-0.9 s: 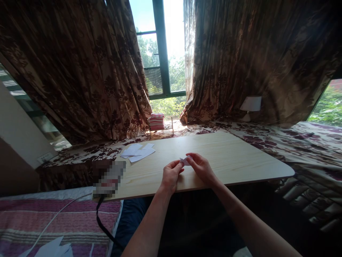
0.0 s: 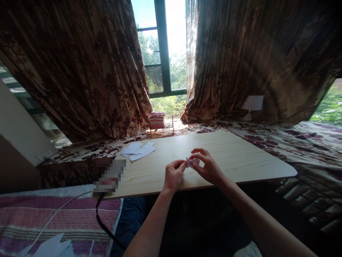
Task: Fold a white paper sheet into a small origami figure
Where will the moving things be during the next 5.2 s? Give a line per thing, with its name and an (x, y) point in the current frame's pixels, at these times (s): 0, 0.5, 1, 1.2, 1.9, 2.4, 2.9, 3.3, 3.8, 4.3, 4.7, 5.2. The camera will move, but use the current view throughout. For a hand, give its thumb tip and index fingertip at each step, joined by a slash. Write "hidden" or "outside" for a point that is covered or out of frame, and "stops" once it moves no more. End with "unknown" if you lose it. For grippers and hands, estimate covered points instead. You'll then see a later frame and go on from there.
left hand: (188, 162)/(188, 162) (190, 165)/(193, 163) (182, 160)/(188, 161) (185, 160)/(189, 161) (186, 161)/(184, 158) (181, 158)/(184, 158) (187, 161)/(185, 162) stops
right hand: (191, 162)/(189, 161) (197, 164)/(193, 159) (198, 162)/(194, 160) (196, 163)/(191, 161) (191, 165)/(196, 149) (190, 162)/(192, 151) (191, 162)/(191, 153) (193, 161)/(190, 156) (190, 163)/(189, 170) (188, 164)/(188, 169) (190, 162)/(188, 164) (190, 163)/(188, 164)

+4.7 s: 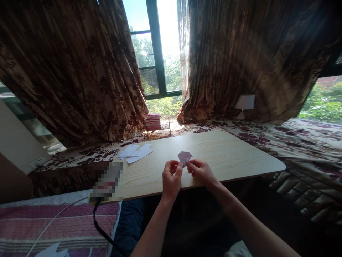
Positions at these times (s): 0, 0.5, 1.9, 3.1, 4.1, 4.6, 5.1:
small folded white paper: (184, 158) (184, 158) (182, 162) (181, 163) (183, 172) (180, 166) (184, 159)
left hand: (181, 164)/(179, 164) (183, 163)/(180, 162) (184, 164)/(184, 171) (181, 161)/(184, 162) (187, 170)/(188, 178) (181, 164)/(183, 164) (181, 164)/(178, 159)
right hand: (186, 163)/(184, 165) (186, 163)/(184, 165) (183, 163)/(183, 168) (182, 168)/(187, 175) (185, 167)/(184, 167) (189, 159)/(187, 158) (191, 161)/(190, 161)

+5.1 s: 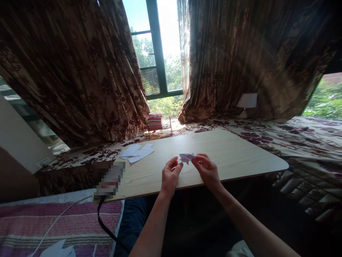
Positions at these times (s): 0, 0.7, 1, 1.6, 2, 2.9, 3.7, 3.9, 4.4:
small folded white paper: (186, 158) (177, 161) (181, 162) (184, 158) (182, 155) (185, 161) stops
left hand: (183, 162)/(180, 158) (177, 161)/(180, 163) (182, 163)/(184, 164) (181, 160)/(184, 160) (182, 159)/(183, 162) (179, 156)/(181, 160) (181, 160)/(180, 162) stops
right hand: (192, 160)/(191, 160) (187, 166)/(187, 158) (189, 161)/(187, 164) (190, 158)/(189, 163) (190, 157)/(188, 158) (189, 160)/(188, 161) (188, 160)/(190, 167) stops

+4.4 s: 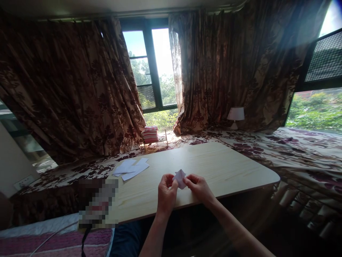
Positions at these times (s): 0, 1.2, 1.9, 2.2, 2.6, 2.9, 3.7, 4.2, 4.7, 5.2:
right hand: (183, 178)/(184, 183) (182, 179)/(183, 184) (182, 178)/(183, 182) (183, 178)/(184, 183) (182, 179)/(184, 184) (183, 178)/(183, 181) (185, 177)/(184, 176) (181, 184)/(181, 181) stops

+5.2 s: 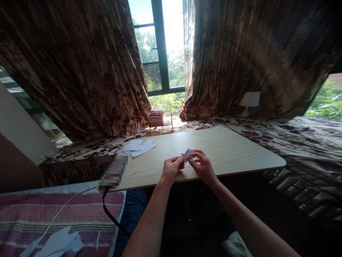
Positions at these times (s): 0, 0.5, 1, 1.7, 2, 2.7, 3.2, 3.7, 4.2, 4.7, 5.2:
left hand: (183, 157)/(184, 156) (188, 159)/(188, 165) (186, 161)/(189, 167) (189, 160)/(191, 161) (188, 159)/(189, 159) (188, 159)/(189, 163) (186, 157)/(187, 161) (185, 158)/(187, 163) (181, 155)/(183, 160) stops
right hand: (188, 158)/(187, 158) (190, 156)/(189, 154) (188, 158)/(189, 151) (190, 155)/(190, 158) (190, 155)/(189, 159) (191, 155)/(189, 155) (195, 150)/(189, 154) (191, 154)/(190, 157) (192, 153)/(191, 159) (191, 154)/(190, 158) (192, 155)/(189, 152)

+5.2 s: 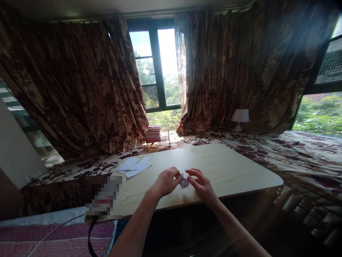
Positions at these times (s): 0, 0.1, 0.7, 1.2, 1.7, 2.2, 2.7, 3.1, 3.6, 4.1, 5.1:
left hand: (183, 177)/(182, 181) (184, 178)/(183, 181) (185, 177)/(186, 180) (186, 177)/(187, 182) (181, 175)/(182, 173) (183, 177)/(184, 178) stops
right hand: (188, 177)/(185, 173) (188, 177)/(185, 173) (188, 176)/(187, 174) (188, 177)/(187, 178) (191, 174)/(190, 177) (191, 174)/(190, 176) (188, 176)/(188, 179) stops

